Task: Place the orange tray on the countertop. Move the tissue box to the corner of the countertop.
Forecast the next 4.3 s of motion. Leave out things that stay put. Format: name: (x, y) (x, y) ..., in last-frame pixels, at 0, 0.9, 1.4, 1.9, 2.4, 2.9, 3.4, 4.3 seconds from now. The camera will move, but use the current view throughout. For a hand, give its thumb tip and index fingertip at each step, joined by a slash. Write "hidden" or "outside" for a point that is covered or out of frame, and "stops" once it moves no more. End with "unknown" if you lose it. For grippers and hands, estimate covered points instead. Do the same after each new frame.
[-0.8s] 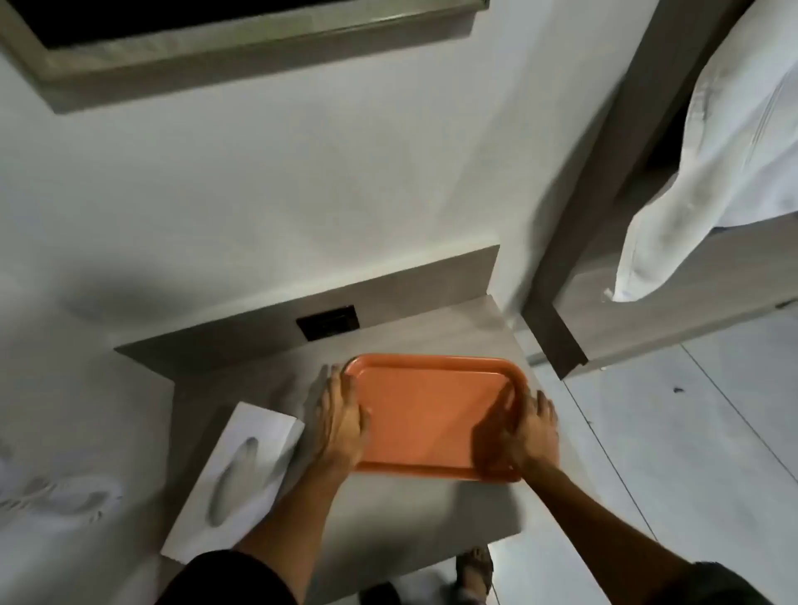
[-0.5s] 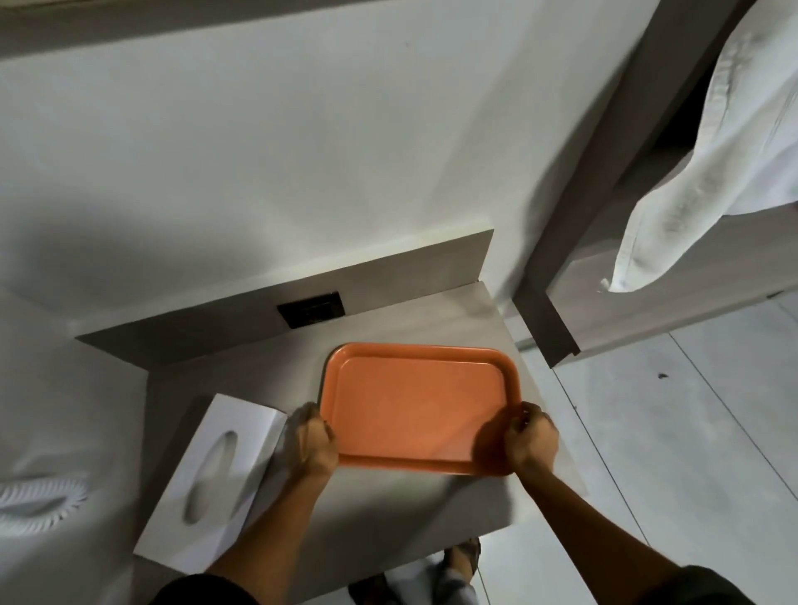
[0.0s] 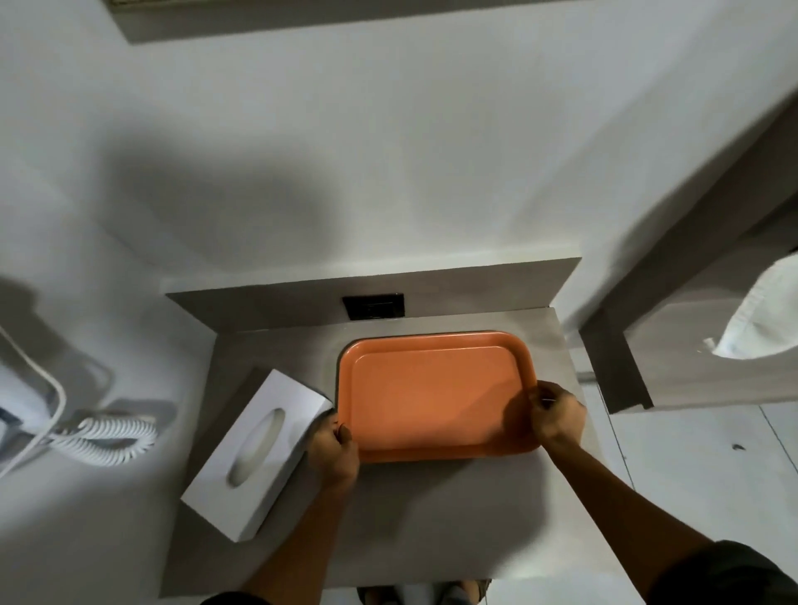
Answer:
orange tray: (436, 397) (437, 391) (433, 371) stops
white tissue box: (257, 453) (257, 453) (257, 453) (253, 452) (251, 443) (228, 389) (236, 374) (223, 378)
left hand: (341, 432)/(343, 430) (417, 502)/(404, 450) (408, 477)/(396, 426) (311, 460)/(270, 419) (274, 481)/(214, 434) (260, 414)/(187, 404) (266, 401)/(197, 389) (253, 430)/(219, 410)
right hand: (537, 397)/(536, 389) (471, 495)/(474, 445) (459, 469)/(467, 421) (358, 470)/(355, 419) (307, 499)/(312, 448) (306, 499)/(311, 445) (306, 498)/(311, 445) (254, 414)/(252, 371)

